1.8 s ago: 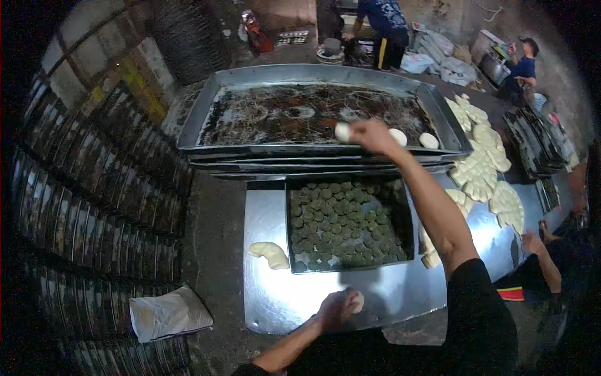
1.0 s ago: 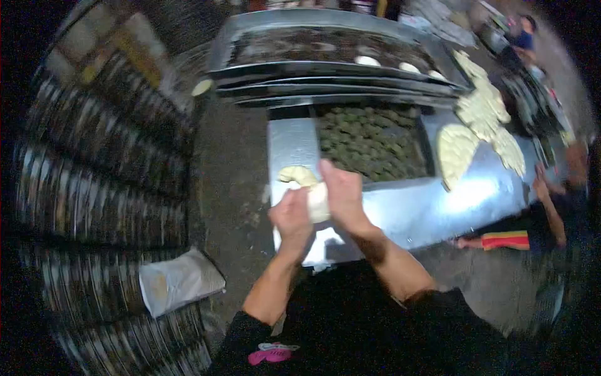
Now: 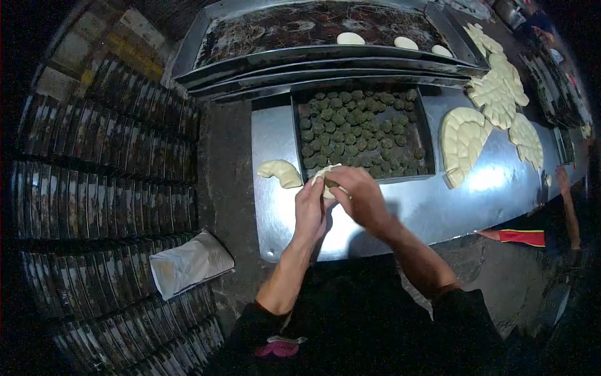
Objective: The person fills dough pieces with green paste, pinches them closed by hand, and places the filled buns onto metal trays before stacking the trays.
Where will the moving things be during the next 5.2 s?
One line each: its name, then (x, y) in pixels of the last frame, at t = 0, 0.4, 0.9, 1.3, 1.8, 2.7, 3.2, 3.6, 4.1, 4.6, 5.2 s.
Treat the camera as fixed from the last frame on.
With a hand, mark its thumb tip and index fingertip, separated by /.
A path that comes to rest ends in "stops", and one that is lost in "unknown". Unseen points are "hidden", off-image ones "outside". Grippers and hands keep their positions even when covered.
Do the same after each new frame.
round pale dough bun: (324, 180) (298, 200) (251, 237) (275, 211) (324, 241) (343, 254) (293, 45) (297, 41) stops
round pale dough bun: hidden hidden hidden hidden hidden hidden hidden (218, 232) (229, 223) (267, 220) (315, 176)
pale dough piece: (281, 171) (281, 171) (281, 171) (281, 171) (281, 171) (266, 231) (302, 217) (307, 220) (314, 222) stops
green paste ball: (331, 180) (294, 205) hidden hidden hidden hidden hidden hidden hidden hidden hidden
left hand: (321, 179)/(331, 172) (303, 207)/(298, 186) (221, 232)/(249, 232) (243, 203)/(275, 200) (306, 216)/(315, 219) (256, 246)/(254, 240) (283, 214)/(283, 214) (222, 224)/(221, 221) (226, 209)/(235, 209) (269, 216)/(273, 210) (306, 174)/(316, 171)
right hand: (336, 184)/(332, 170) (307, 210)/(305, 199) (246, 251)/(236, 236) (279, 219)/(276, 210) (333, 248)/(325, 238) (343, 254)/(345, 240) (296, 48)/(294, 43) (304, 244)/(292, 227) (236, 200)/(244, 210) (336, 202)/(334, 195) (336, 175)/(337, 155)

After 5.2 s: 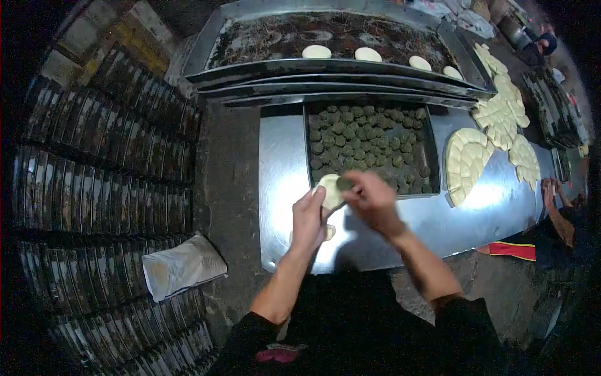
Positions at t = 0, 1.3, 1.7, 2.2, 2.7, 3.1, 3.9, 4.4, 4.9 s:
round pale dough bun: (330, 191) (303, 232) (320, 251) (339, 271) (358, 266) (252, 52) (258, 56) stops
round pale dough bun: hidden hidden hidden hidden hidden hidden (260, 258) (226, 230) (278, 230)
pale dough piece: (330, 232) (330, 232) (330, 232) (314, 241) (291, 244) (283, 235) (283, 246) (288, 232) (293, 218)
left hand: (319, 188)/(329, 186) (277, 202)/(307, 211) (304, 229)/(324, 237) (307, 246)/(304, 240) (292, 245)/(292, 232) (284, 240)/(272, 229) (264, 257)/(262, 252) (220, 237)/(231, 236) (278, 228)/(282, 220)
right hand: (351, 192)/(352, 172) (313, 238)/(311, 231) (328, 260)/(322, 248) (336, 255)/(335, 238) (357, 264)/(360, 250) (267, 56)/(264, 50) (296, 248)/(281, 222) (221, 237)/(231, 237) (315, 232)/(307, 220)

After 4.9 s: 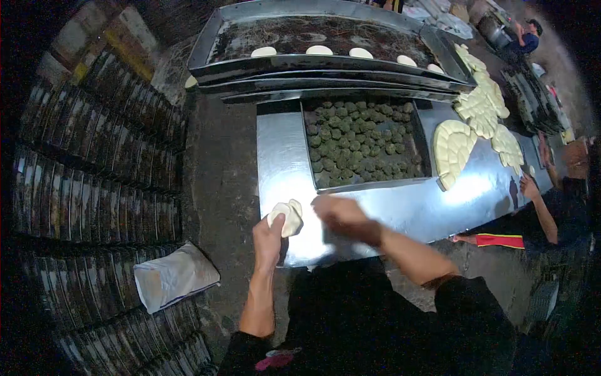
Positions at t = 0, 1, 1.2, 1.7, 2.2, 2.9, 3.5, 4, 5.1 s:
round pale dough bun: (284, 219) (279, 202) (274, 221) (285, 202) (329, 239) (277, 128) (235, 35) (230, 56) (230, 56)
pale dough piece: (296, 207) (296, 207) (296, 207) (296, 207) (296, 207) (285, 241) (265, 253) (260, 254) (283, 218)
left hand: (284, 216)/(287, 209) (288, 203)/(283, 186) (271, 230)/(267, 211) (257, 180)/(288, 189) (313, 235)/(311, 225) (281, 241)/(274, 240) (258, 246)/(258, 242) (251, 250)/(248, 245) (284, 217)/(283, 212)
right hand: (322, 216)/(314, 205) (296, 212)/(290, 202) (289, 234)/(277, 219) (297, 216)/(294, 208) (340, 248)/(329, 240) (313, 237)/(312, 217) (244, 41)/(241, 32) (251, 53)/(258, 50) (343, 164)/(344, 157)

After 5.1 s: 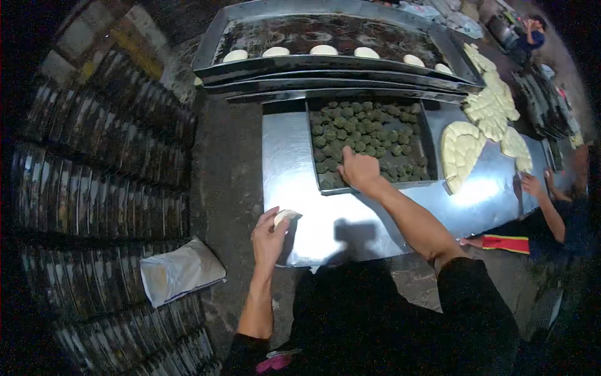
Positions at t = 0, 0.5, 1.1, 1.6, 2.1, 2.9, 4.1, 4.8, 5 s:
pale dough piece: (285, 218) (323, 182) (266, 227) (277, 205) (301, 226) (325, 246) (429, 52) stops
left hand: (285, 217)/(285, 212) (315, 179)/(322, 171) (258, 228)/(259, 210) (249, 188)/(281, 186) (295, 234)/(300, 230) (250, 249)/(258, 243) (425, 227)/(427, 224) (462, 167)/(456, 160) (464, 160)/(461, 157)
right hand: (347, 165)/(348, 158) (336, 168)/(335, 157) (277, 229)/(268, 217) (284, 208)/(285, 201) (329, 254)/(324, 245) (323, 247)/(321, 233) (476, 158)/(475, 153) (474, 130)/(469, 127) (477, 137)/(467, 132)

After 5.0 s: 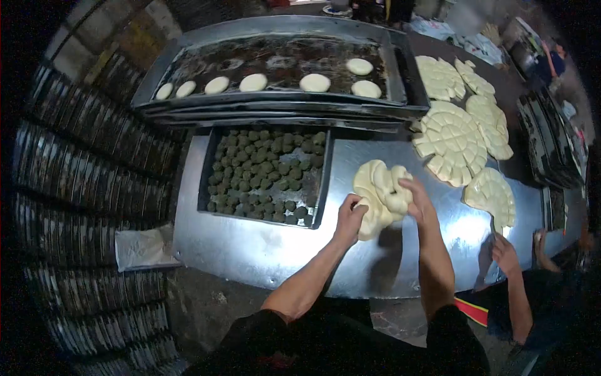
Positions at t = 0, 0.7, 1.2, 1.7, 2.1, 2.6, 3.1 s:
scored half-round dough slab: (379, 196) (176, 205) (179, 208) (196, 201) (193, 196) (177, 197) (155, 198)
left hand: (367, 208)/(364, 203) (169, 243)/(170, 235) (184, 245)/(180, 245) (173, 190)/(180, 193) (167, 183)/(165, 178) (166, 245)/(170, 248) (140, 222)/(143, 213)
right hand: (400, 180)/(393, 171) (163, 168)/(166, 163) (160, 185)/(163, 177) (184, 172)/(186, 163) (191, 150)/(193, 143) (183, 228)/(176, 219) (137, 224)/(143, 215)

